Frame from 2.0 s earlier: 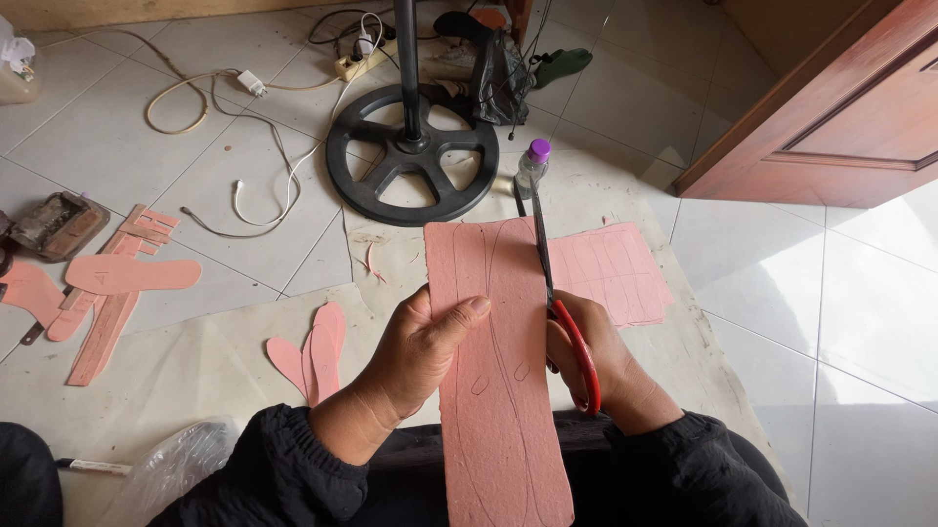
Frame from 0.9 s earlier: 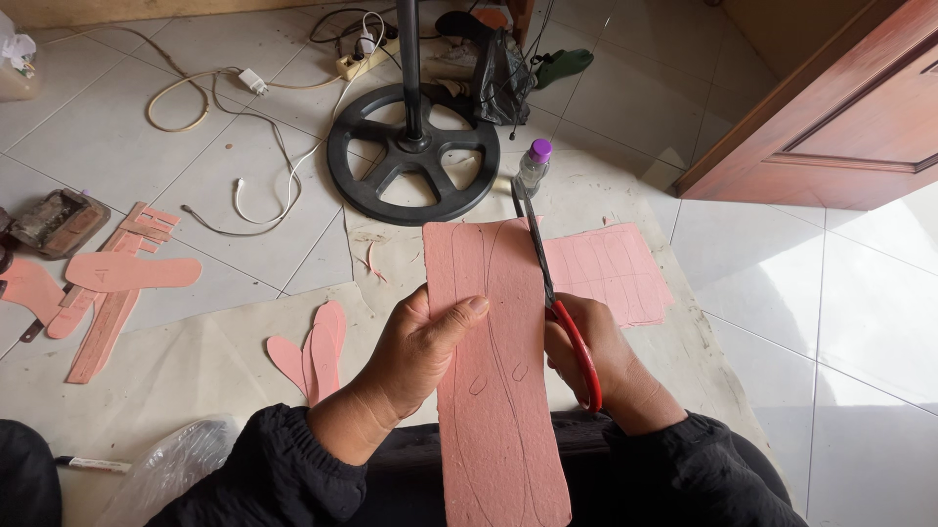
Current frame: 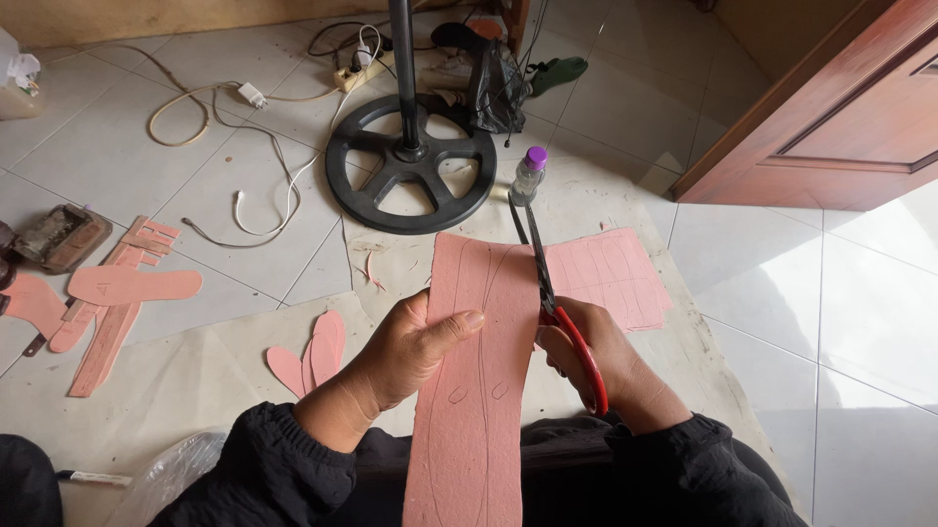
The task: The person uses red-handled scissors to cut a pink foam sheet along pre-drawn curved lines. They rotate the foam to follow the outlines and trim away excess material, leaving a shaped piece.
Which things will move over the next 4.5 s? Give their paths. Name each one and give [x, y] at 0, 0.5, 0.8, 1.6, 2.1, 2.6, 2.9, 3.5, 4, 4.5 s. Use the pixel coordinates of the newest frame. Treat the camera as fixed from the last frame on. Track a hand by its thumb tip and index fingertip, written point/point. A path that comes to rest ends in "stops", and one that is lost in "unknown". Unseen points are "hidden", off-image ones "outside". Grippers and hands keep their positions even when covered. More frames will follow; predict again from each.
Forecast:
red-handled scissors: [548, 303] [554, 305] [548, 301] [555, 313] [552, 276] [611, 271] [544, 302] [517, 316] stops
pink foam sheet with curved outlines: [473, 385] [481, 384] [464, 384] [434, 389] [441, 427] [445, 211] [390, 172] [392, 205] stops
left hand: [476, 315]/[489, 311] [480, 316]/[494, 306] [468, 319]/[480, 313] [460, 334]/[480, 318] [460, 338]/[492, 335] [489, 297]/[501, 293] [438, 258]/[449, 257] [459, 278]/[472, 271] [462, 280]/[471, 269] [467, 280]/[473, 272]
right hand: [542, 331]/[543, 341] [546, 330]/[550, 349] [541, 331]/[551, 346] [557, 342]/[578, 362] [527, 311]/[538, 316] [553, 285]/[572, 292] [512, 339]/[515, 330] [496, 364]/[499, 358] [498, 360]/[505, 356] [505, 352]/[510, 359]

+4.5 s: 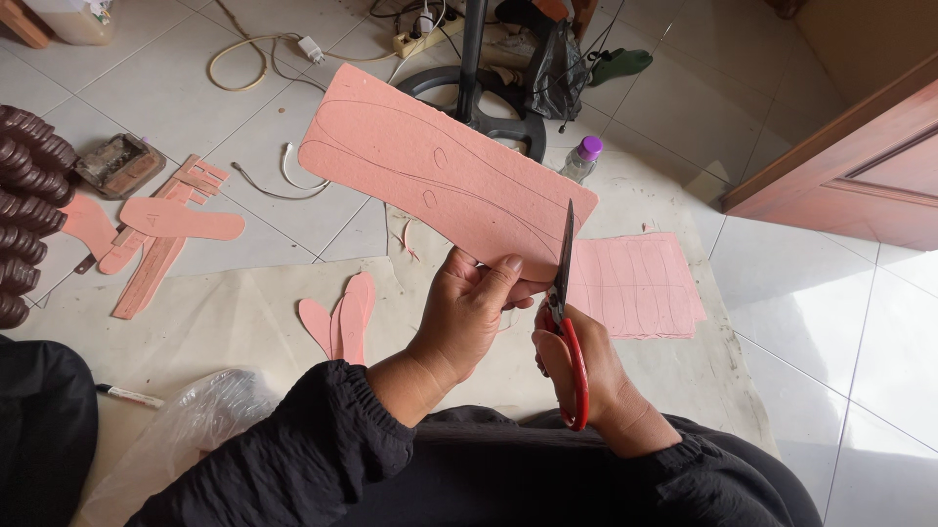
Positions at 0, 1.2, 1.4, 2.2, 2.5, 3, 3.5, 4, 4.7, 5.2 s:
red-handled scissors: [558, 300] [561, 308] [560, 308] [555, 310] [558, 315] [560, 312] [554, 312] [549, 309] [554, 315] [550, 317]
pink foam sheet with curved outlines: [447, 176] [444, 157] [446, 158] [447, 158] [470, 165] [473, 161] [465, 162] [467, 164] [481, 182] [476, 177]
left hand: [514, 258]/[519, 251] [507, 256]/[509, 250] [504, 256]/[509, 248] [488, 240]/[500, 241] [507, 256]/[514, 262] [509, 257]/[511, 259] [501, 257]/[506, 257] [479, 233]/[492, 239] [491, 247]/[498, 252] [489, 250]/[491, 259]
right hand: [540, 335]/[541, 343] [556, 343]/[562, 352] [555, 343]/[563, 354] [553, 345]/[561, 356] [548, 356]/[562, 358] [554, 352]/[563, 360] [551, 350]/[559, 360] [545, 347]/[554, 357] [547, 351]/[553, 364] [543, 355]/[552, 365]

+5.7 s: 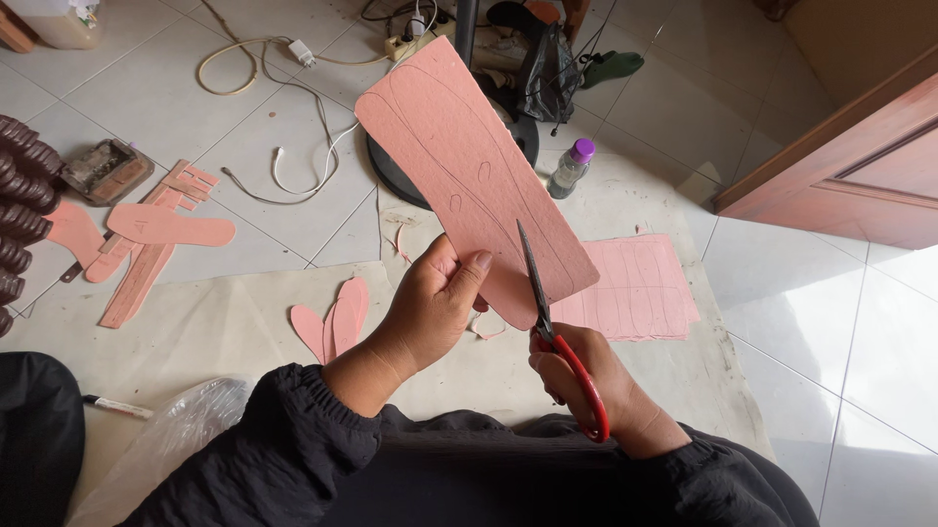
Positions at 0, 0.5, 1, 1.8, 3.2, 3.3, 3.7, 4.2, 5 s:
pink foam sheet with curved outlines: [475, 184] [473, 189] [470, 190] [470, 198] [483, 204] [484, 205] [482, 202] [510, 215] [504, 219]
left hand: [486, 257]/[487, 265] [484, 258]/[486, 264] [480, 255]/[483, 265] [478, 259]/[483, 268] [482, 258]/[493, 262] [481, 257]/[493, 263] [466, 245]/[479, 260] [487, 257]/[479, 275] [490, 258]/[493, 271]
right hand: [537, 359]/[548, 371] [533, 361]/[543, 369] [537, 361]/[541, 376] [547, 361]/[554, 378] [536, 362]/[542, 381] [537, 362]/[543, 381] [532, 359]/[535, 373] [526, 365]/[521, 386] [528, 357]/[542, 391]

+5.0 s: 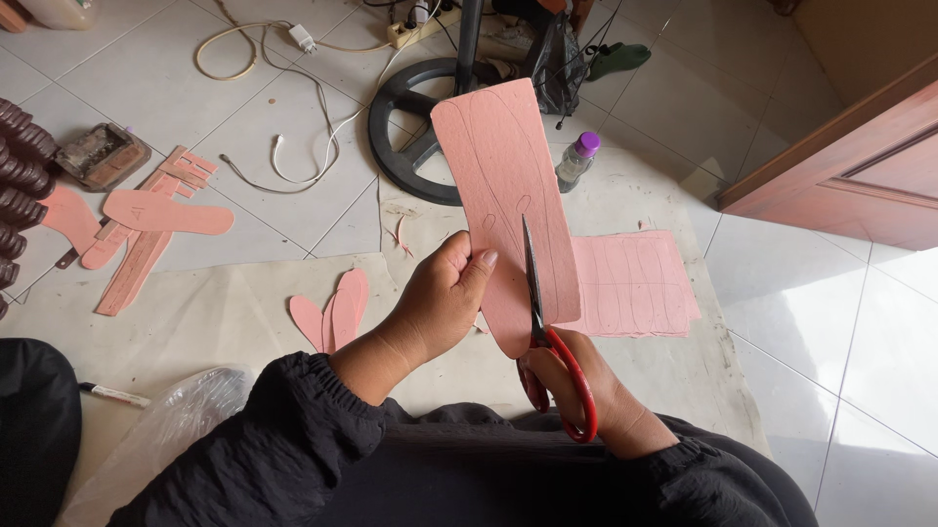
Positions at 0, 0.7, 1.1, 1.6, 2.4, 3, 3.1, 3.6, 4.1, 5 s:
pink foam sheet with curved outlines: [509, 212] [503, 217] [505, 221] [503, 224] [511, 238] [507, 238] [507, 238] [510, 243] [508, 241] [521, 258]

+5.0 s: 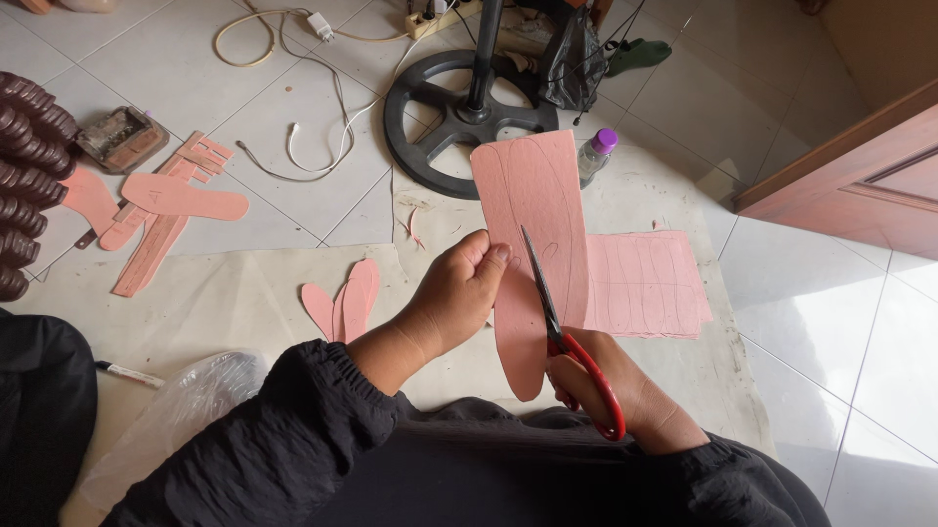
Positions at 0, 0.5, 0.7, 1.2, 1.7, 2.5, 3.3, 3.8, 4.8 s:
pink foam sheet with curved outlines: [535, 253] [536, 255] [533, 256] [527, 259] [525, 257] [532, 269] stops

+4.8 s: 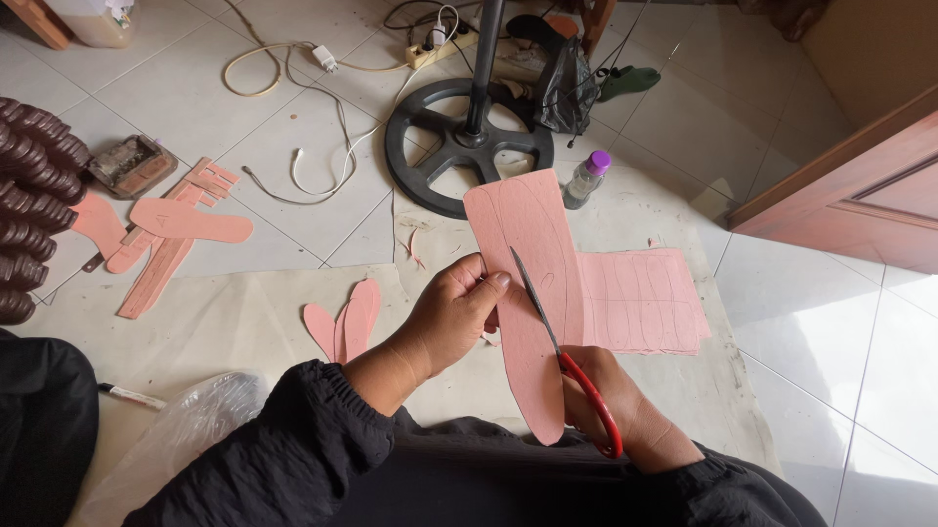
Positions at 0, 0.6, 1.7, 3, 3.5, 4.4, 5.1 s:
pink foam sheet with curved outlines: [531, 290] [523, 295] [536, 311] [541, 314] [540, 313] [545, 325] [546, 328]
left hand: [504, 276]/[516, 287] [488, 254]/[500, 268] [504, 268]/[515, 285] [509, 275]/[522, 294] [508, 273]/[521, 292] [506, 280]/[513, 291] [507, 287]/[520, 292]
right hand: [546, 376]/[549, 395] [544, 376]/[548, 395] [538, 372]/[541, 386] [544, 380]/[552, 386] [539, 384]/[544, 385] [543, 395]/[550, 390] [542, 391]/[550, 391]

